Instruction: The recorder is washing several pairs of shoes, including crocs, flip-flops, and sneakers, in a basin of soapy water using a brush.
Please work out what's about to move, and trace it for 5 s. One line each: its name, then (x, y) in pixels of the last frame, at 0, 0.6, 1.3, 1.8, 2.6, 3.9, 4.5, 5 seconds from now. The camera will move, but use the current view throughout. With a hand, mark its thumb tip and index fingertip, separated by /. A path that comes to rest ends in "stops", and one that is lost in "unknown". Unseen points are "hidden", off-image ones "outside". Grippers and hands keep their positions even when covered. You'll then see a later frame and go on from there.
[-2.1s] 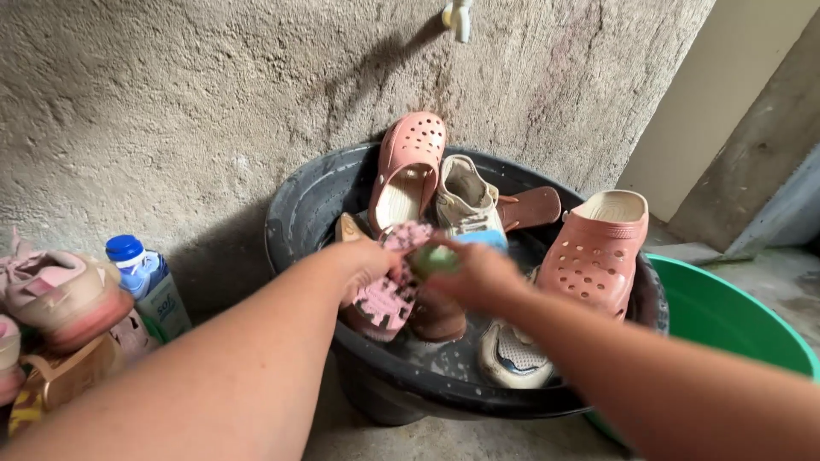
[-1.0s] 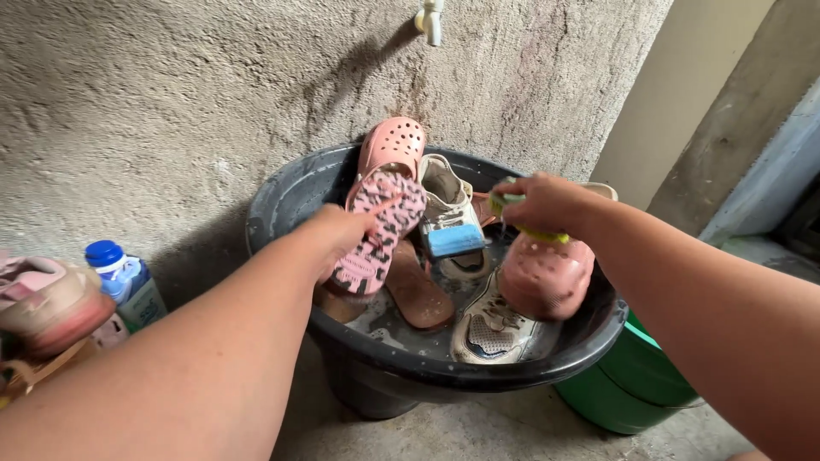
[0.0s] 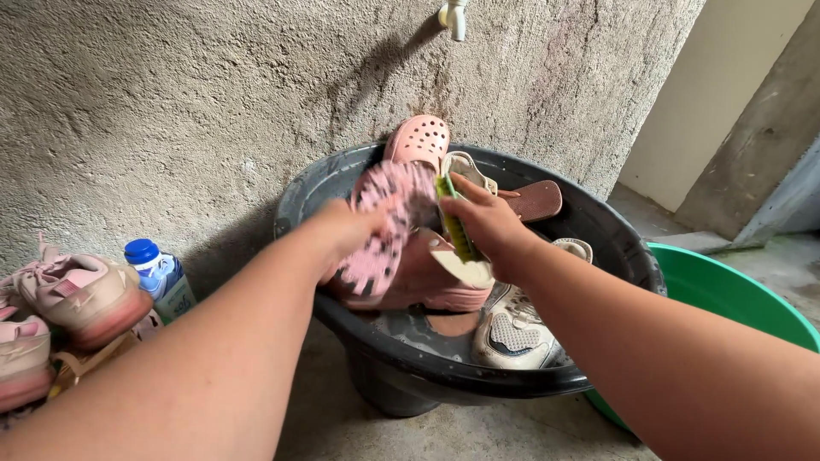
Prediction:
pink leopard-print flip-flop: (382, 233) (389, 263) (395, 268) (397, 249) (414, 279) (424, 275) (426, 279) (423, 262)
green scrub brush: (455, 220) (447, 244) (442, 237) (423, 250) (487, 259) (440, 289) (464, 280) (504, 235)
left hand: (384, 220)/(381, 226) (381, 261)/(382, 266) (393, 252)/(373, 251) (391, 236)/(380, 244) (406, 261)/(399, 265) (400, 267)/(400, 266) (413, 259)/(396, 267) (434, 260)/(425, 212)
right hand: (444, 198)/(444, 173) (433, 258)/(435, 238) (424, 248)/(428, 236) (423, 265)/(417, 247) (473, 269)/(477, 258) (438, 300)/(430, 280) (461, 287)/(452, 280) (504, 244)/(497, 236)

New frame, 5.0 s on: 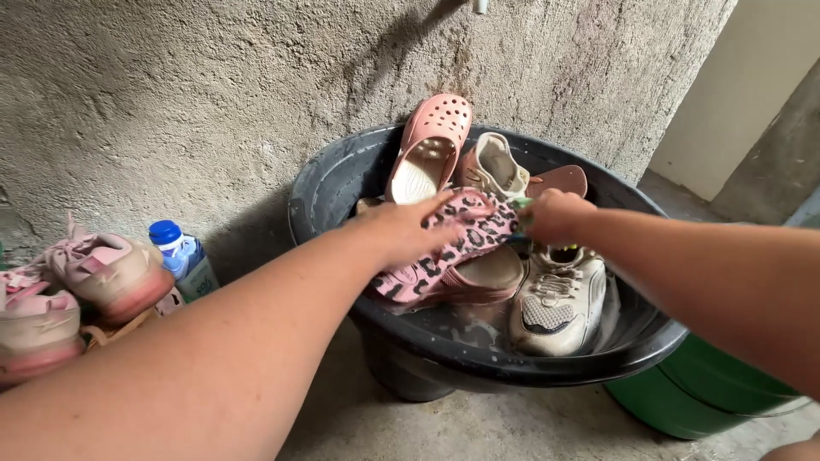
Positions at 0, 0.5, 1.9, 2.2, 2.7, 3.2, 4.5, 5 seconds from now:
pink leopard-print flip-flop: (446, 243) (449, 259) (448, 261) (457, 257) (456, 254) stops
green scrub brush: (528, 218) (454, 243) (452, 214) (481, 214) (472, 215) (492, 223) (491, 218) (481, 225)
left hand: (458, 242)/(448, 192) (455, 306)/(422, 236) (458, 301)/(422, 235) (460, 303)/(423, 240) (459, 302)/(424, 244) (461, 300)/(422, 243) (459, 299)/(423, 240) (459, 295)/(422, 247)
right hand: (528, 227)/(520, 219) (461, 253)/(458, 240) (448, 223)/(446, 220) (474, 222)/(475, 225) (467, 220)/(471, 228) (483, 225)/(485, 228) (480, 214)/(486, 217) (476, 230)/(475, 225)

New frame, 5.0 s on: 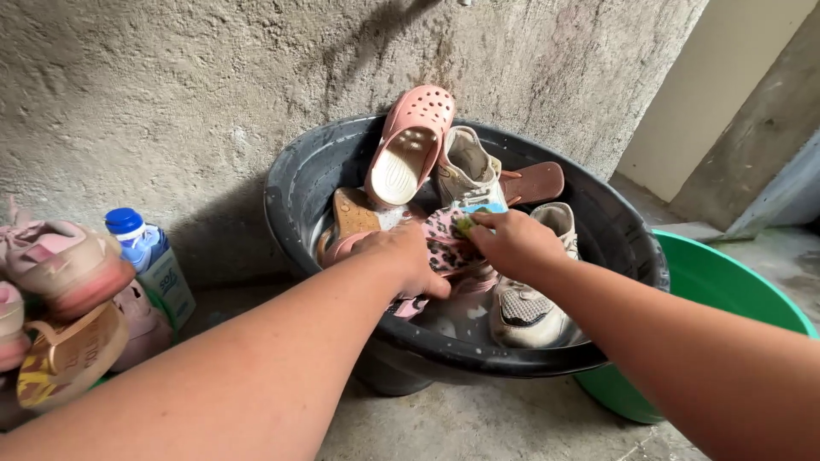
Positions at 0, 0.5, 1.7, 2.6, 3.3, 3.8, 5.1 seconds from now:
pink leopard-print flip-flop: (443, 251) (445, 249) (445, 232) (434, 254) (452, 243) (446, 252) (445, 251)
green scrub brush: (468, 227) (503, 225) (490, 191) (445, 228) (521, 244) (514, 224) (465, 267)
left hand: (445, 298)/(407, 247) (449, 290)/(405, 238) (398, 239)/(378, 186) (401, 248)/(399, 242) (447, 274)/(392, 209) (448, 307)/(393, 226) (445, 314)/(395, 225)
right hand: (464, 231)/(462, 226) (494, 218)/(496, 222) (478, 218)/(469, 156) (436, 250)/(438, 218) (510, 222)/(508, 202) (500, 212)/(488, 210) (467, 276)/(461, 262)

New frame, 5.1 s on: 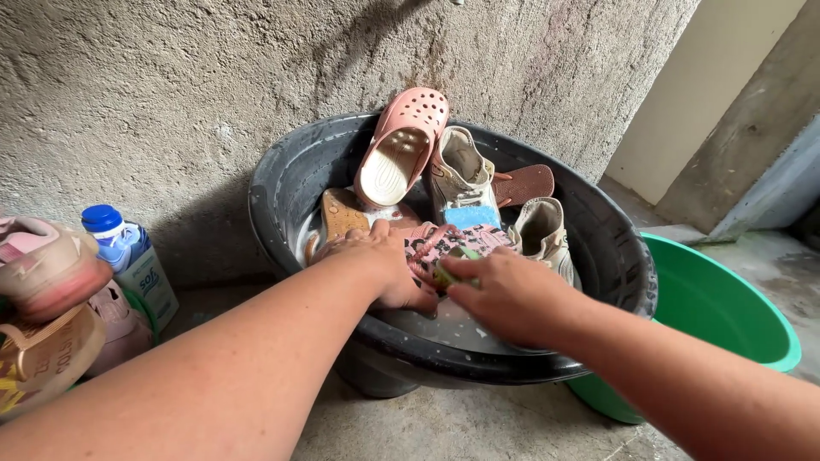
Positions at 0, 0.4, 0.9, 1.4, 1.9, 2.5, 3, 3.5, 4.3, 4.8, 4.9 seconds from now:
pink leopard-print flip-flop: (436, 252) (432, 258) (428, 255) (426, 254) (433, 253) (427, 251) (429, 249) (429, 253) (439, 251) (452, 235) (459, 238)
green scrub brush: (456, 268) (479, 253) (461, 253) (451, 257) (460, 269) (454, 261) (455, 257) (467, 243) (507, 221) (545, 196) (555, 194)
left hand: (436, 316)/(385, 226) (436, 316)/(388, 229) (440, 314)/(387, 221) (441, 317)/(383, 224) (434, 313)/(387, 227) (439, 313)/(391, 230) (440, 314)/(387, 228) (435, 313)/(393, 229) (442, 314)/(395, 224) (439, 278)/(400, 208) (430, 252)/(410, 201)
right hand: (458, 277)/(452, 263) (480, 269)/(473, 263) (463, 259)/(457, 253) (441, 277)/(444, 254) (460, 283)/(456, 265) (452, 272)/(448, 248) (458, 265)/(460, 246) (459, 252)/(459, 232) (470, 206)/(471, 201) (518, 178)/(517, 168) (535, 175)/(536, 156)

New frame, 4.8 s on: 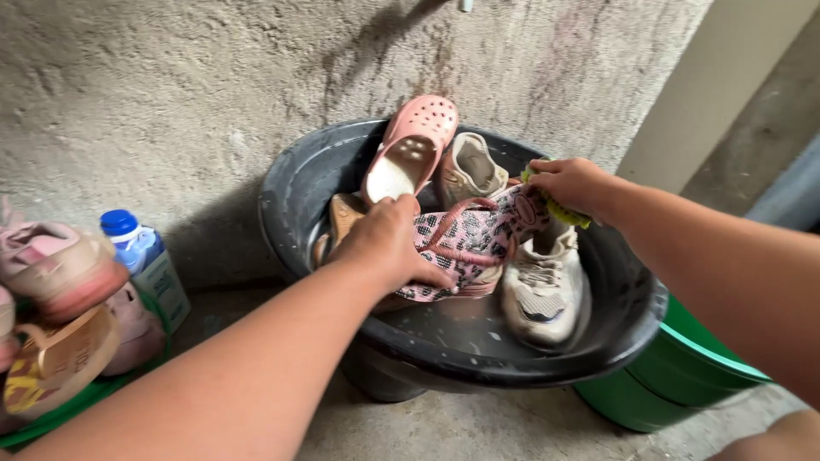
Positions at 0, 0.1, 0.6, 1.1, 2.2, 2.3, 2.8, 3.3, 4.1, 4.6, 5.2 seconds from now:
pink leopard-print flip-flop: (461, 241) (468, 244) (455, 200) (422, 256) (427, 251) (429, 253) (436, 252) (434, 250) (412, 261) (409, 257) (404, 252)
green scrub brush: (555, 201) (565, 199) (580, 212) (455, 247) (466, 236) (499, 245) (515, 248) (516, 244) (424, 221) (399, 224) (433, 225)
left hand: (448, 283)/(410, 214) (440, 258)/(420, 207) (434, 195)/(445, 160) (399, 254)/(414, 228) (389, 259)/(403, 243) (388, 264)/(405, 244) (394, 266)/(403, 246) (389, 268)/(401, 248) (390, 259)/(390, 242) (368, 263)/(357, 254) (363, 266)/(356, 256)
right hand: (527, 184)/(526, 173) (545, 180)/(545, 162) (571, 182)/(569, 157) (447, 248)/(444, 215) (450, 238)/(447, 217) (472, 234)/(471, 216) (485, 232)/(487, 218) (494, 226)/(487, 218) (406, 245)/(411, 213) (389, 250)/(391, 218) (411, 230)/(409, 204)

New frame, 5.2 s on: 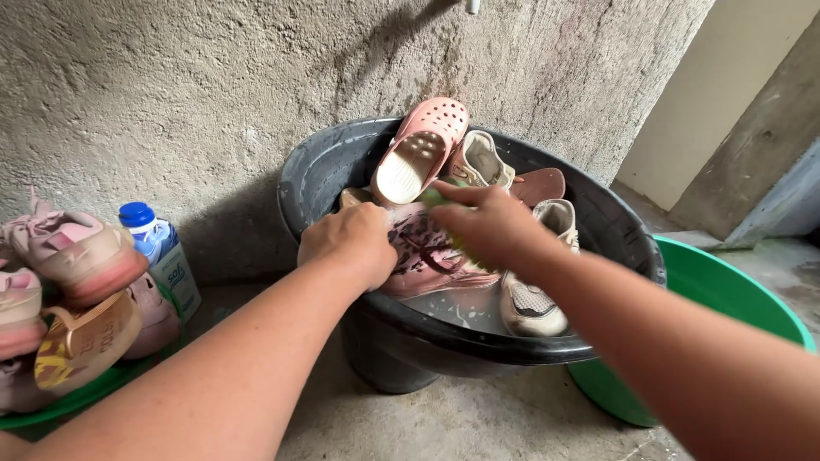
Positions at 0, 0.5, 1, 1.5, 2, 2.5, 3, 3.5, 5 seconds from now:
pink leopard-print flip-flop: (420, 236) (422, 235) (425, 235) (430, 236) (443, 235) (435, 226) (419, 240) (425, 233) (436, 232)
green scrub brush: (448, 211) (477, 222) (483, 220) (498, 224) (411, 204) (398, 199) (426, 191) (466, 221) (495, 220)
left hand: (381, 248)/(373, 240) (385, 251)/(371, 238) (392, 250)/(378, 235) (393, 255)/(376, 235) (397, 246)/(378, 234) (390, 231)/(379, 229) (388, 233)/(378, 234) (408, 238)/(389, 230) (407, 238)/(391, 222)
right hand: (428, 215)/(425, 191) (450, 208)/(450, 195) (469, 211)/(467, 196) (473, 214)/(473, 200) (401, 225)/(405, 184) (398, 223)/(397, 186) (416, 226)/(411, 190) (439, 203)/(433, 177) (462, 206)/(461, 187)

